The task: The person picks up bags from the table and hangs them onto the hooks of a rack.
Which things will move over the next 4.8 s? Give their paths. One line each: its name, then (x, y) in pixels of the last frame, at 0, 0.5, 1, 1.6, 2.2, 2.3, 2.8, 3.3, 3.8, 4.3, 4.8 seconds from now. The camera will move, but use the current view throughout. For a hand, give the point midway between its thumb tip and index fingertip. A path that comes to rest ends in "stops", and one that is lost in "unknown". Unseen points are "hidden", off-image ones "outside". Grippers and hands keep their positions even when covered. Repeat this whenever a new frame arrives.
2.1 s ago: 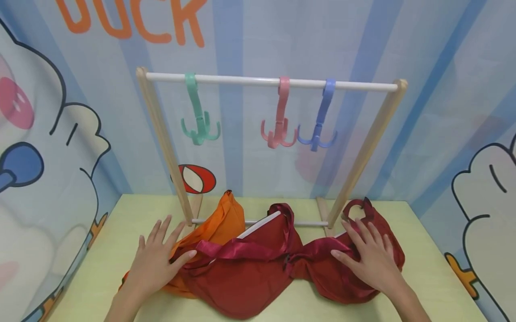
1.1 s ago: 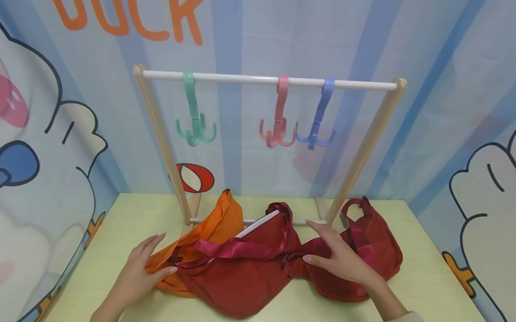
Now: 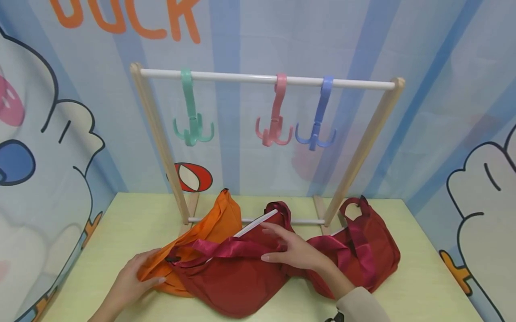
right hand: (261, 234) (247, 235) (238, 235) (222, 237) (213, 236) (212, 237) (207, 230) (204, 231) (202, 230) (198, 232) (196, 231)

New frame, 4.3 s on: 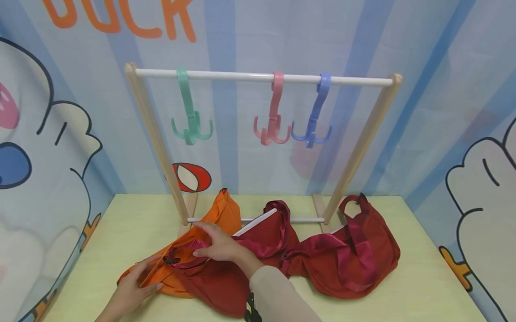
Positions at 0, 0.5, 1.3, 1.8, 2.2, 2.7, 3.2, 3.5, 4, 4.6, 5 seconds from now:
left hand: (170, 260) (170, 261) (170, 261) (170, 261) (169, 261) (169, 262) (170, 262) (170, 261) (169, 257) (170, 257) (167, 250)
right hand: (198, 232) (196, 232) (197, 235) (205, 231) (210, 231) (212, 233) (215, 236) (216, 239) (219, 238) (219, 238) (217, 232)

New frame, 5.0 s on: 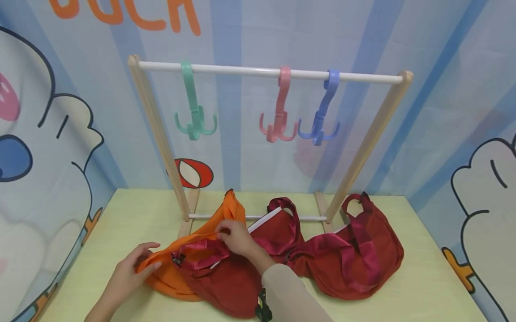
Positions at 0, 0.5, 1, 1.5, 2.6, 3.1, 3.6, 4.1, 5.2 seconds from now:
left hand: (168, 246) (163, 239) (161, 237) (158, 237) (162, 224) (163, 219) (163, 217) (163, 211) (166, 208)
right hand: (219, 229) (218, 223) (219, 220) (220, 221) (224, 211) (222, 207) (221, 200) (221, 193) (223, 188)

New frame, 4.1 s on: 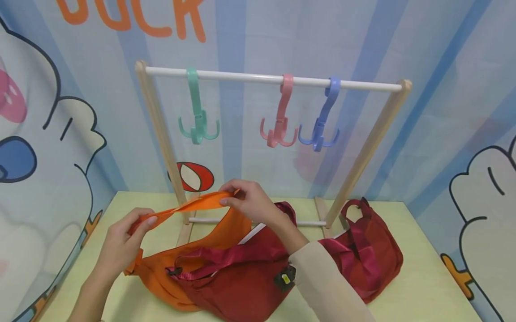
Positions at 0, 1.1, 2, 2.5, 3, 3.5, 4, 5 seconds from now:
orange waist bag: (190, 253) (190, 252) (191, 250) (191, 248) (193, 244) (194, 240) (196, 236) (195, 233)
left hand: (165, 214) (167, 210) (165, 198) (164, 191) (164, 182) (163, 174) (166, 168) (163, 160)
right hand: (222, 196) (224, 191) (224, 184) (224, 177) (227, 168) (228, 159) (230, 154) (230, 147)

